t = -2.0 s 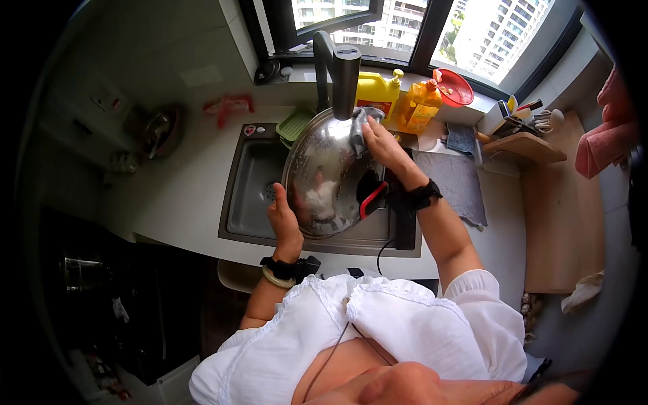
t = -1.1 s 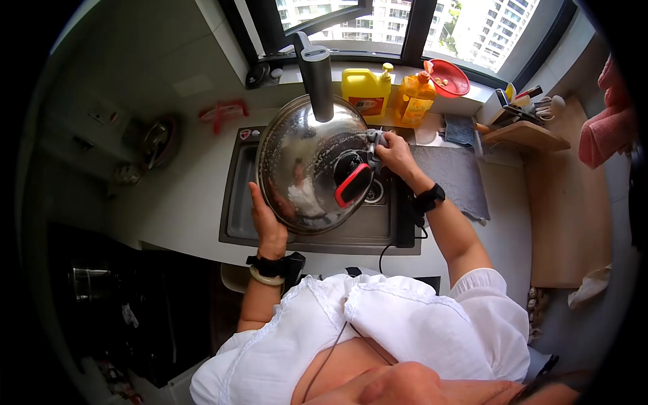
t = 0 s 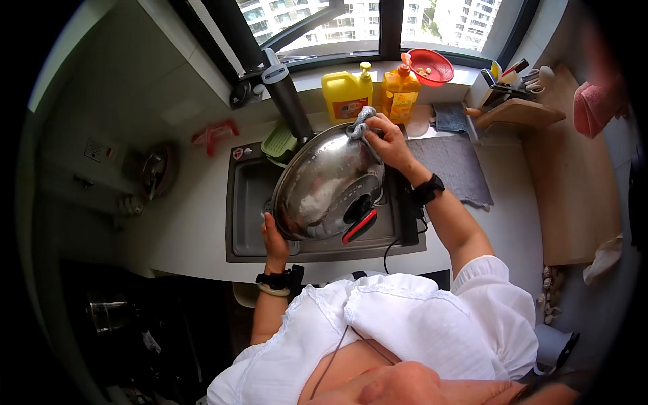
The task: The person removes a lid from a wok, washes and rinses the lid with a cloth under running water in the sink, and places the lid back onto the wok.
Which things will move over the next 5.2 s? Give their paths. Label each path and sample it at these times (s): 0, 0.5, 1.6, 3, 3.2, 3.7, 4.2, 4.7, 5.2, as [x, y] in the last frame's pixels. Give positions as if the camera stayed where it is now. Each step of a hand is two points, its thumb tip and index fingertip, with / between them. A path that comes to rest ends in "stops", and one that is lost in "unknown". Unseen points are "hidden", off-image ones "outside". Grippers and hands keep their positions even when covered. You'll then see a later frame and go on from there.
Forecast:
steel and glass wok lid with red-black handle: [329, 182] [333, 183] [334, 190] [305, 184] [312, 179] [320, 177] [316, 177] [319, 174] [315, 180]
small grey dishcloth: [361, 125] [310, 175] [342, 131] [304, 144] [300, 148] [287, 162] [357, 154] [295, 186] [349, 148]
left hand: [264, 211]/[286, 206] [293, 178]/[291, 204] [289, 195]/[297, 217] [258, 203]/[279, 206] [261, 199]/[284, 208] [267, 195]/[287, 207] [265, 199]/[287, 202] [262, 197]/[280, 183] [250, 199]/[270, 187]
right hand: [366, 134]/[364, 127] [326, 185]/[323, 181] [341, 141]/[343, 138] [292, 147]/[310, 126] [329, 120]/[334, 131] [287, 179]/[294, 146] [360, 152]/[347, 162] [308, 204]/[302, 175] [360, 163]/[344, 139]

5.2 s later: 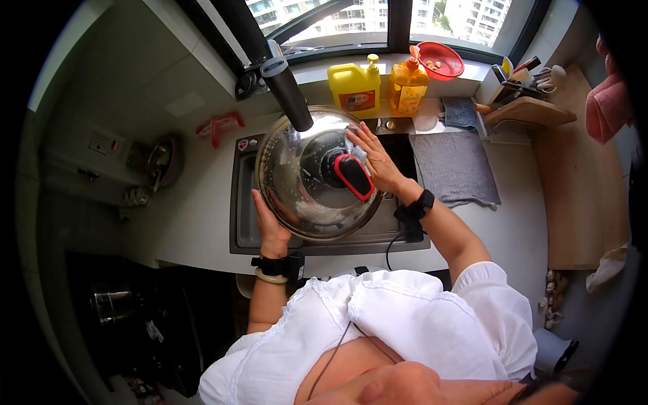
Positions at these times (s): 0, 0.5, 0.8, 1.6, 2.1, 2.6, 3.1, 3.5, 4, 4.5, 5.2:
steel and glass wok lid with red-black handle: [319, 173] [323, 174] [323, 172] [322, 170] [315, 176] [322, 174] [334, 184] [334, 178] [324, 162] [347, 173] [338, 191]
small grey dishcloth: [354, 142] [364, 145] [362, 200] [374, 143] [324, 179] [365, 196] [306, 174] [361, 121] [370, 201] [327, 204] [405, 188]
left hand: [253, 192]/[274, 180] [256, 191]/[278, 179] [264, 190]/[284, 181] [259, 192]/[278, 182] [270, 198]/[288, 190] [265, 199]/[283, 187] [278, 188]/[297, 204] [266, 192]/[292, 194] [272, 190]/[290, 185] [315, 192]/[324, 202] [346, 228]/[324, 228]
right hand: [365, 157]/[349, 133] [368, 148]/[365, 130] [369, 197]/[371, 174] [375, 152]/[369, 152] [326, 200]/[332, 175] [364, 206]/[364, 182] [321, 183]/[306, 161] [365, 127]/[359, 119] [363, 197]/[353, 197] [331, 192]/[318, 200] [390, 177]/[391, 185]

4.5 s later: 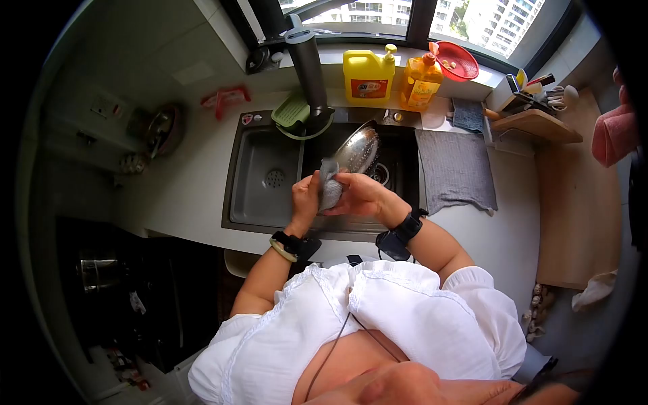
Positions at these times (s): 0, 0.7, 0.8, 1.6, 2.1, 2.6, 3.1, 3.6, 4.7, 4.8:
steel and glass wok lid with red-black handle: [352, 157] [341, 174] [341, 177] [340, 184] [344, 179] [345, 178] [345, 185] [336, 183] [344, 188] [344, 190]
small grey dishcloth: [329, 185] [407, 180] [404, 183] [384, 142] [298, 170] [307, 177] [338, 120] [348, 131] [324, 126] [324, 130]
left hand: [317, 171]/[325, 184] [345, 212]/[323, 209] [339, 219]/[326, 213] [310, 211]/[310, 209] [312, 208]/[312, 204] [311, 206]/[314, 200] [311, 211]/[314, 200] [300, 209]/[299, 186] [312, 202]/[310, 189] [316, 202]/[313, 190]
right hand: [335, 173]/[320, 180] [393, 167]/[394, 175] [393, 177]/[394, 177] [378, 157]/[383, 146] [306, 176]/[302, 166] [312, 181]/[309, 174] [346, 139]/[338, 132] [361, 130]/[354, 120] [331, 122]/[329, 119] [331, 127]/[328, 124]

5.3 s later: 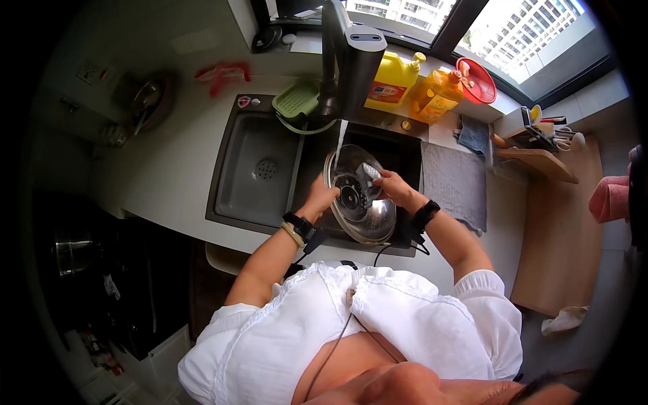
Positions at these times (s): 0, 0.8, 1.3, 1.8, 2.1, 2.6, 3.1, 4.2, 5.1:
steel and glass wok lid with red-black handle: [359, 194] [353, 190] [357, 186] [363, 184] [363, 184] [368, 183] [357, 169] [333, 177] [331, 173]
small grey dishcloth: [370, 179] [344, 148] [331, 200] [348, 223] [346, 226] [408, 182] [386, 164] [354, 147] [330, 198]
left hand: [336, 192]/[337, 175] [333, 195]/[330, 168] [330, 177]/[333, 171] [344, 168]/[352, 155] [337, 202]/[342, 197] [338, 189]/[337, 183] [348, 160]/[333, 173] [299, 175]/[309, 185] [305, 152]/[310, 160]
right hand: [372, 179]/[367, 175] [343, 135]/[338, 135] [341, 213]/[329, 213] [352, 236]/[346, 233] [350, 239]/[347, 233] [407, 193]/[409, 186] [393, 176]/[394, 156] [358, 147]/[353, 148] [338, 225]/[326, 217]

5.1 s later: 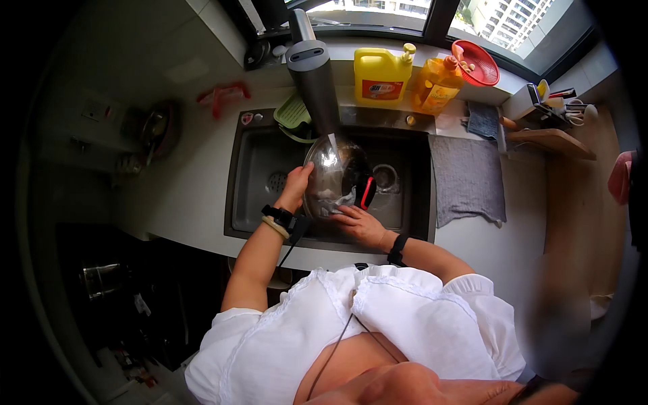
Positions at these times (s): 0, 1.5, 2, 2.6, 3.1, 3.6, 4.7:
steel and glass wok lid with red-black handle: [337, 180] [329, 183] [340, 191] [348, 161] [331, 172] [348, 210] [335, 185]
small grey dishcloth: [339, 205] [375, 159] [377, 212] [428, 176] [416, 180] [410, 172] [396, 161]
left hand: [309, 162]/[315, 169] [283, 196]/[297, 199] [309, 184]/[321, 184] [301, 172]/[307, 167] [284, 212]/[289, 209] [285, 224]/[301, 216] [297, 225]/[304, 216]
right hand: [349, 231]/[337, 224] [376, 162]/[373, 162] [383, 209]/[378, 208] [433, 178]/[433, 176] [419, 179]/[417, 177] [412, 157]/[398, 162] [388, 163]/[381, 164]

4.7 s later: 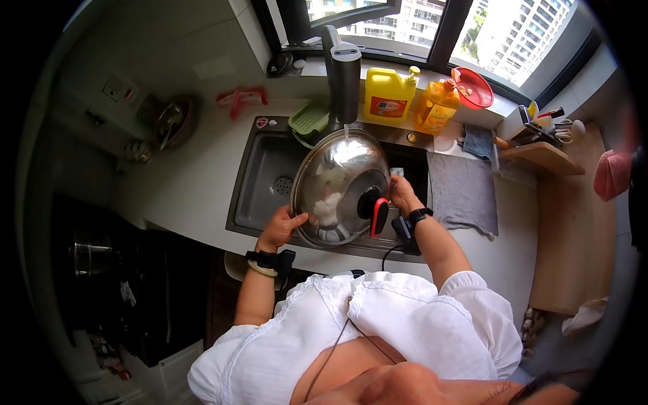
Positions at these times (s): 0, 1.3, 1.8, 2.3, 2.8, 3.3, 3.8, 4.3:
steel and glass wok lid with red-black handle: [340, 187] [338, 194] [331, 205] [339, 209] [379, 196] [372, 182] [342, 189] [340, 207]
small grey dishcloth: [396, 174] [395, 200] [389, 193] [398, 198] [441, 172] [432, 189] [389, 194] [401, 200]
left hand: [304, 214]/[311, 208] [303, 228]/[308, 200] [296, 229]/[298, 224] [308, 231]/[312, 227] [342, 215]/[347, 217] [333, 192]/[335, 190] [309, 192]/[307, 184] [300, 199]/[301, 206]
right hand: [389, 175]/[383, 176] [381, 212]/[383, 199] [382, 194]/[377, 194] [394, 192]/[387, 194] [427, 181]/[432, 175] [421, 199]/[425, 192] [381, 206]/[381, 200] [394, 210]/[394, 206]

